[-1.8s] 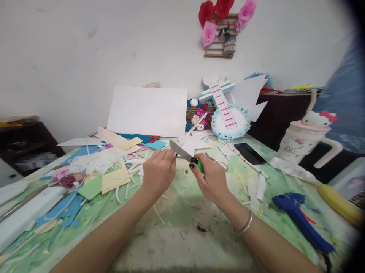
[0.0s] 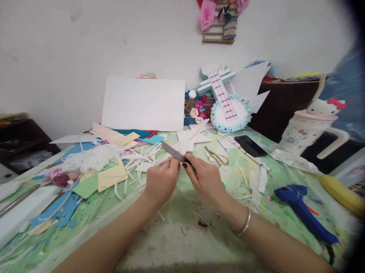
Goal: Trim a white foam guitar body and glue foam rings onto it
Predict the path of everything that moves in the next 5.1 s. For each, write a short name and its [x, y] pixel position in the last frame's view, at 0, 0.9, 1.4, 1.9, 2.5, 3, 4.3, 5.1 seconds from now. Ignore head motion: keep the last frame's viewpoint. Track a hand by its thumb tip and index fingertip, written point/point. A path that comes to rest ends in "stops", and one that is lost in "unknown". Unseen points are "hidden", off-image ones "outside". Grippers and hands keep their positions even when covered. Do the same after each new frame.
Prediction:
white foam guitar body: [185, 146] [183, 144] [181, 145] [168, 141] [175, 149] [173, 148] [173, 142] [182, 149]
green utility knife: [187, 162] [189, 159] [190, 157] [199, 153] [205, 159] [209, 156] hidden [222, 155]
left hand: [176, 162]/[176, 165] [173, 159]/[174, 152] [178, 164]/[181, 157] [162, 152]/[162, 145] [178, 166]/[181, 158] [179, 169]/[185, 161] [151, 131]/[155, 130] [165, 171]/[166, 165]
right hand: [186, 165]/[183, 158] [189, 162]/[185, 158] [190, 160]/[187, 157] [199, 152]/[195, 151] [191, 156]/[192, 156] [197, 153]/[201, 161] unknown

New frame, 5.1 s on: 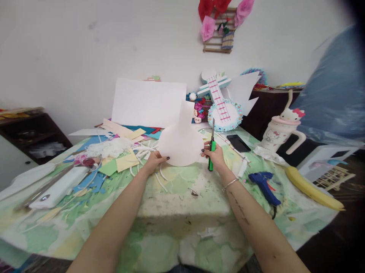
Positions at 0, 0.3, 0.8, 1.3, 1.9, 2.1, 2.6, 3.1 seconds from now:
white foam guitar body: [182, 143] [181, 143] [182, 144] [182, 143] [181, 144] [182, 144] [182, 147] [176, 149]
left hand: [169, 158]/[169, 154] [169, 160]/[170, 157] [169, 161]/[170, 157] [170, 160]/[171, 158] [171, 162]/[171, 161] [171, 162]/[171, 160] [132, 108]/[147, 105] [164, 107]/[158, 111]

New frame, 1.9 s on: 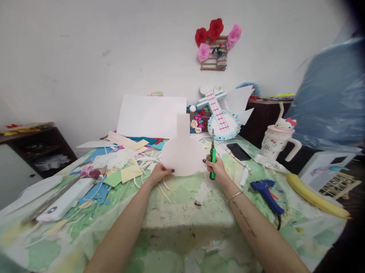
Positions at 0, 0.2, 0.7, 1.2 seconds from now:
left hand: [174, 172]/[174, 170] [174, 172]/[174, 170] [141, 123]/[153, 120] [167, 121]/[162, 124]

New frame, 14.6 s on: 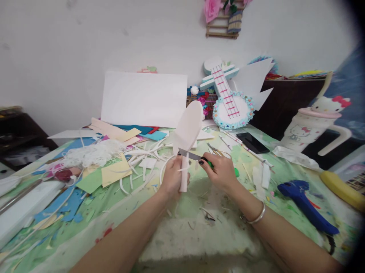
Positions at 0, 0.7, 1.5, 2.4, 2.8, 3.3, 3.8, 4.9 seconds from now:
white foam guitar body: hidden [177, 127] [176, 121] [157, 131] [164, 129] [176, 147] [174, 145] [182, 144]
green utility knife: [205, 161] [217, 151] [217, 152] [209, 156] [230, 149] [235, 148] [232, 149] [226, 150]
right hand: [200, 161]/[204, 166] [206, 152]/[208, 152] [210, 153]/[209, 151] [201, 159]/[201, 158] [218, 145]/[216, 143] [227, 147]/[227, 143] [222, 148]/[221, 143] [215, 152]/[213, 145]

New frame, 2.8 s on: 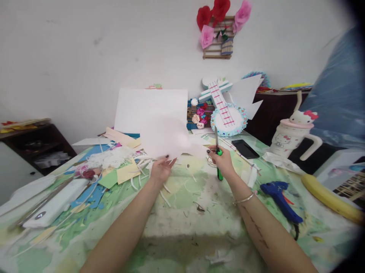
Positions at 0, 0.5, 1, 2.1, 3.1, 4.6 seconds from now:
white foam guitar body: [167, 138] [176, 152] [174, 151] [180, 150] [180, 151] [185, 155]
green utility knife: [218, 154] [224, 154] [221, 154] [216, 155] [215, 154] [193, 175]
left hand: [169, 157]/[167, 154] [161, 158]/[157, 155] [165, 166]/[162, 163] [173, 172]/[171, 171] [175, 174]/[175, 170] [180, 168]/[178, 174]
right hand: [208, 151]/[208, 149] [217, 153]/[218, 149] [213, 154]/[213, 149] [207, 156]/[206, 151] [207, 157]/[205, 151] [189, 179]/[189, 165]

